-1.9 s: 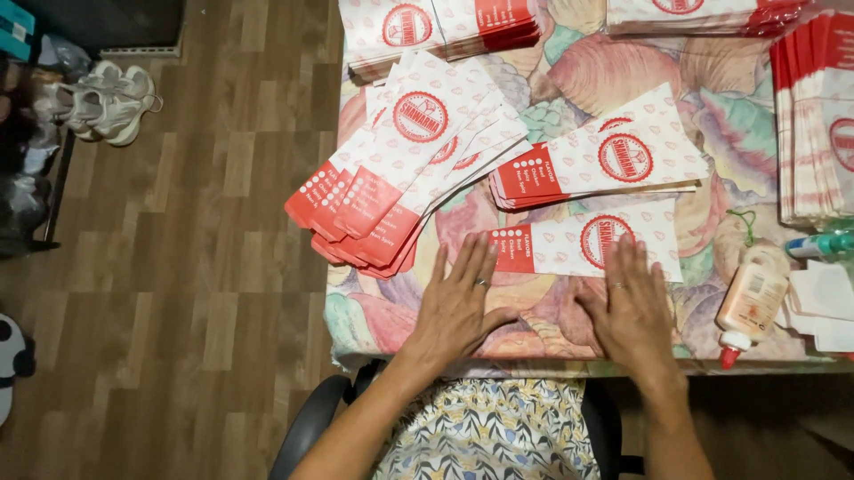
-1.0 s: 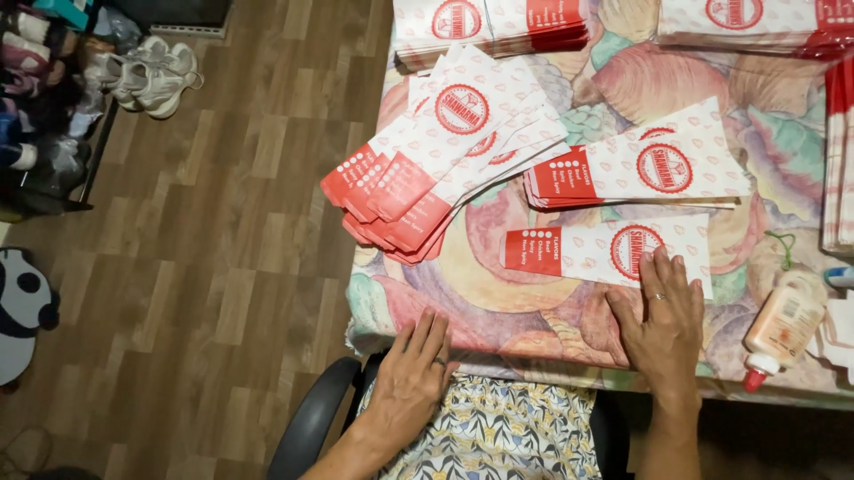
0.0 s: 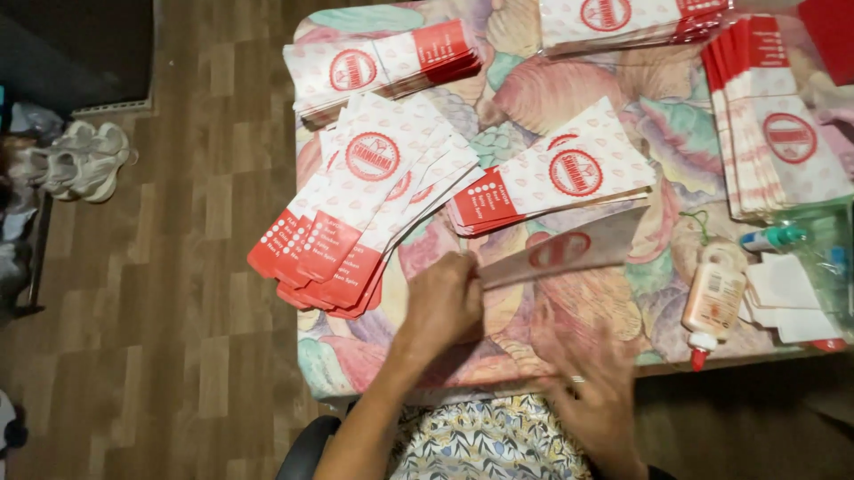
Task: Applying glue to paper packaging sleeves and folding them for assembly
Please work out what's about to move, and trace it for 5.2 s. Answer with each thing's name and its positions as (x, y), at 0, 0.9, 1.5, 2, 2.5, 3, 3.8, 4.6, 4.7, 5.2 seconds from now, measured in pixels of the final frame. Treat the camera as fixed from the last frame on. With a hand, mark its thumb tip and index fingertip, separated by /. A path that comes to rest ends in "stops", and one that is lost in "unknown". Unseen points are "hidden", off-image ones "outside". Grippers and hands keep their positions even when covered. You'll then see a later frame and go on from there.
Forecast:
glue bottle with red tip: (713, 299) (713, 299) (713, 299) (729, 305) (638, 298) (717, 296) (500, 305) (699, 309) stops
red and white paper sleeve: (550, 252) (390, 212) stops
red and white paper sleeve: (554, 180) (551, 179) (539, 273) (545, 272) (546, 267) (547, 262) (544, 260) (539, 277) (541, 276) (546, 280)
left hand: (466, 281)/(475, 286) (414, 265)/(410, 249) (522, 320)/(505, 297) (491, 283)/(485, 299) (483, 280)/(479, 292) (482, 280)/(479, 291) (475, 276)/(479, 280) (515, 343)/(515, 305) (509, 346)/(514, 308) (509, 353)/(483, 292)
right hand: (536, 383)/(544, 344) (566, 219)/(558, 198) (668, 288)/(678, 273) (716, 303)/(744, 285) (642, 304)/(670, 293) (724, 293)/(751, 299) (504, 312)/(522, 297) (564, 317)/(578, 275) (512, 356)/(529, 298) (608, 293)/(649, 266)

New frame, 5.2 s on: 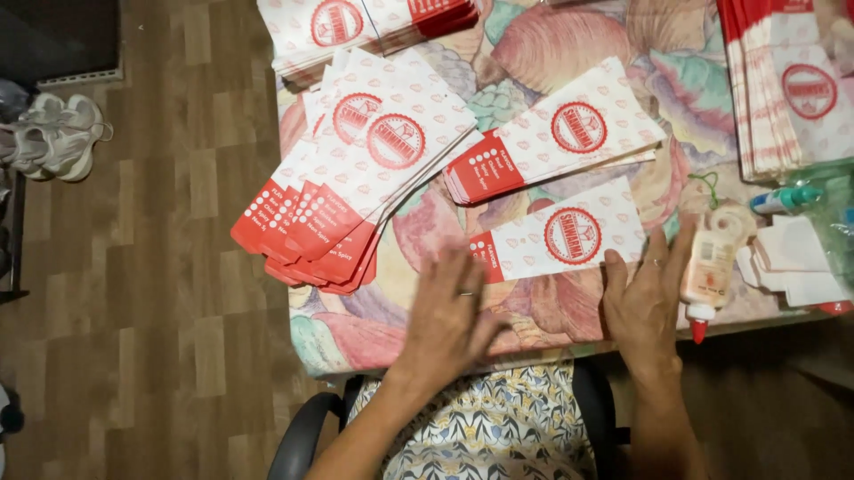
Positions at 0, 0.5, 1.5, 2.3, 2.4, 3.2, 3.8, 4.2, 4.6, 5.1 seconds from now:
glue bottle with red tip: (710, 267) (710, 267) (703, 264) (713, 266) (727, 266) (550, 275) (712, 263) stops
red and white paper sleeve: (550, 240) (549, 329) (351, 162) stops
red and white paper sleeve: (554, 139) (556, 134) (551, 241) (555, 232) (557, 232) (555, 221) (550, 240) (548, 240) (553, 243) (530, 245)
left hand: (512, 316)/(484, 254) (498, 348)/(511, 320) (509, 281)/(495, 267) (492, 243)/(483, 251) (491, 243)/(483, 251) (486, 239)/(485, 242) (509, 291)/(509, 259) (520, 309)/(520, 272) (515, 263)/(493, 257) (482, 273)/(475, 260)
right hand: (614, 252)/(658, 223) (584, 167)/(573, 128) (679, 269)/(711, 262) (703, 263)/(742, 256) (714, 262)/(755, 257) (539, 288)/(566, 271) (721, 248)/(737, 242) (559, 285)/(567, 251) (603, 288)/(659, 248) (605, 175)/(609, 146)

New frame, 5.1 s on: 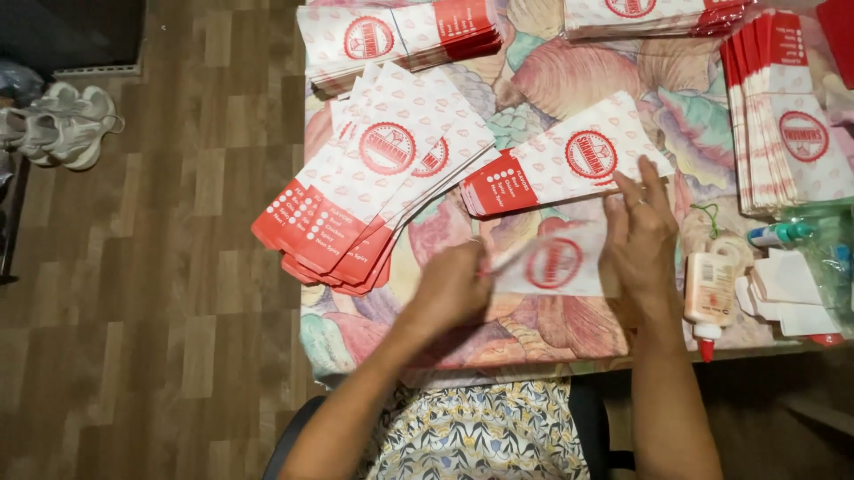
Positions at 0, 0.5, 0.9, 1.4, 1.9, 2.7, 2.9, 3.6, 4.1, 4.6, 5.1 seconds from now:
glue bottle with red tip: (709, 293) (709, 293) (708, 287) (744, 295) (687, 280) (749, 273) (712, 270) (587, 286) (727, 281) stops
red and white paper sleeve: (536, 263) (355, 153) (356, 164) stops
red and white paper sleeve: (567, 164) (574, 220) (568, 247) (575, 254) (580, 247) (583, 246) (584, 245) (586, 245) (579, 249) (579, 252) (586, 248)
left hand: (489, 286)/(483, 274) (363, 206)/(359, 196) (532, 303)/(516, 273) (524, 272)/(508, 286) (519, 258)/(503, 272) (519, 256)/(503, 272) (518, 255)/(506, 268) (519, 263)/(515, 265) (543, 312)/(539, 284) (529, 300)/(522, 287) (537, 282)/(514, 243)
right hand: (613, 200)/(618, 174) (578, 244)/(566, 233) (703, 298)/(752, 286) (724, 295)/(752, 277) (677, 279)/(709, 272) (741, 268)/(777, 262) (706, 270)/(736, 263) (587, 292)/(593, 284) (671, 278)/(683, 269) (616, 280)/(676, 255) (621, 271)/(684, 256)

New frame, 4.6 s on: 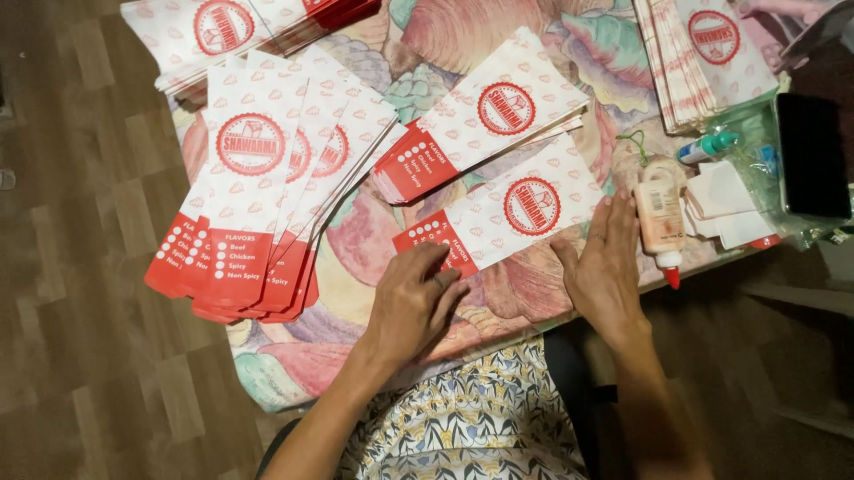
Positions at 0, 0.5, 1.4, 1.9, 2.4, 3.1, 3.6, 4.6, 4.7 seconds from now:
glue bottle with red tip: (660, 220) (660, 220) (660, 220) (660, 220) (655, 209) (644, 215) (674, 205) (507, 242) (479, 249)
red and white paper sleeve: (508, 220) (520, 209) (488, 222) (234, 140) (262, 179) stops
red and white paper sleeve: (427, 234) (427, 234) (427, 234) (427, 234) (451, 247) (502, 226) (499, 216) (478, 214) (479, 211)
left hand: (466, 285)/(458, 271) (476, 259)/(444, 224) (435, 275)/(410, 248) (156, 242)/(163, 204) (430, 252)/(414, 258) (438, 223)/(432, 234) (435, 220)/(427, 227) stops
right hand: (552, 239)/(606, 199) (555, 228)/(615, 198) (559, 228)/(609, 198) (556, 228)/(607, 198) (653, 211)/(666, 205) (636, 222)/(672, 215) (669, 206)/(708, 205) (507, 252)/(533, 235) (477, 259)/(499, 239)

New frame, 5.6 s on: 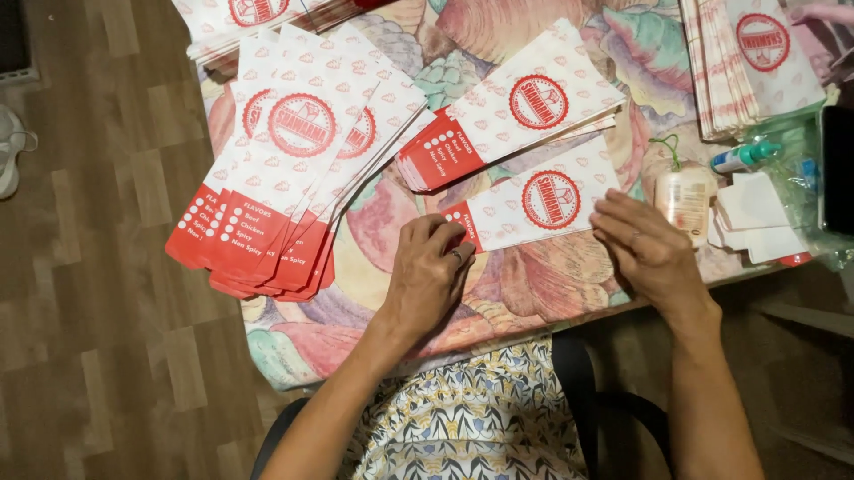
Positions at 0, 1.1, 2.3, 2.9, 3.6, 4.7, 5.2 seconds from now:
red and white paper sleeve: (527, 208) (525, 211) (522, 210) (523, 211) (522, 214) (488, 304) (261, 150)
red and white paper sleeve: (514, 117) (514, 117) (514, 117) (514, 117) (514, 117) (523, 148) (508, 221)
red and white paper sleeve: hidden hidden hidden hidden hidden (502, 105) (497, 187)
left hand: (475, 252)/(472, 243) (459, 265)/(484, 239) (490, 225)/(494, 182) (410, 265)/(404, 232) (516, 319)/(488, 236) (419, 310)/(414, 324) (251, 171)/(244, 163)
right hand: (596, 238)/(591, 218) (576, 252)/(574, 231) (529, 197)/(526, 173) (593, 156)/(604, 128) (570, 227)/(627, 196) (576, 173)/(534, 145) (656, 230)/(703, 207)

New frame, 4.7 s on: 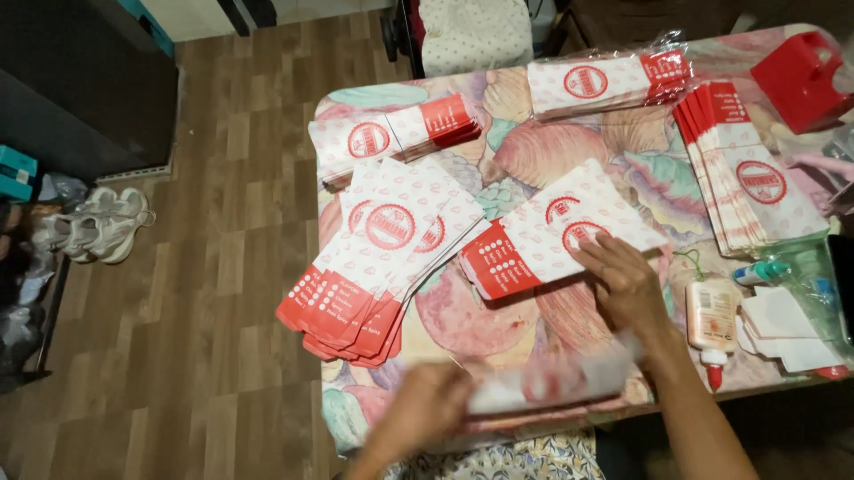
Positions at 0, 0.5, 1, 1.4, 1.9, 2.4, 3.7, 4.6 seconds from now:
glue bottle with red tip: (711, 324) (707, 314) (754, 331) (770, 343) (707, 343) (708, 340) (690, 314) (676, 309)
red and white paper sleeve: (534, 384) (362, 241) stops
red and white paper sleeve: (563, 249) (550, 311) (553, 314) (561, 322) (562, 315) (560, 310) (558, 319) (555, 320)
red and white paper sleeve: (547, 217) (543, 281) stops
left hand: (474, 382)/(467, 395) (356, 256)/(353, 250) (518, 345)/(509, 342) (521, 335)/(504, 346) (506, 313)/(496, 326) (506, 310)/(488, 327) (508, 352)/(511, 343) (513, 349)/(511, 348)
right hand: (611, 274)/(574, 249) (689, 329)/(731, 311) (734, 329)/(765, 312) (762, 344)/(808, 340) (700, 343)/(731, 340) (708, 341)/(738, 343) (704, 308)/(720, 339) (607, 334)/(602, 335)

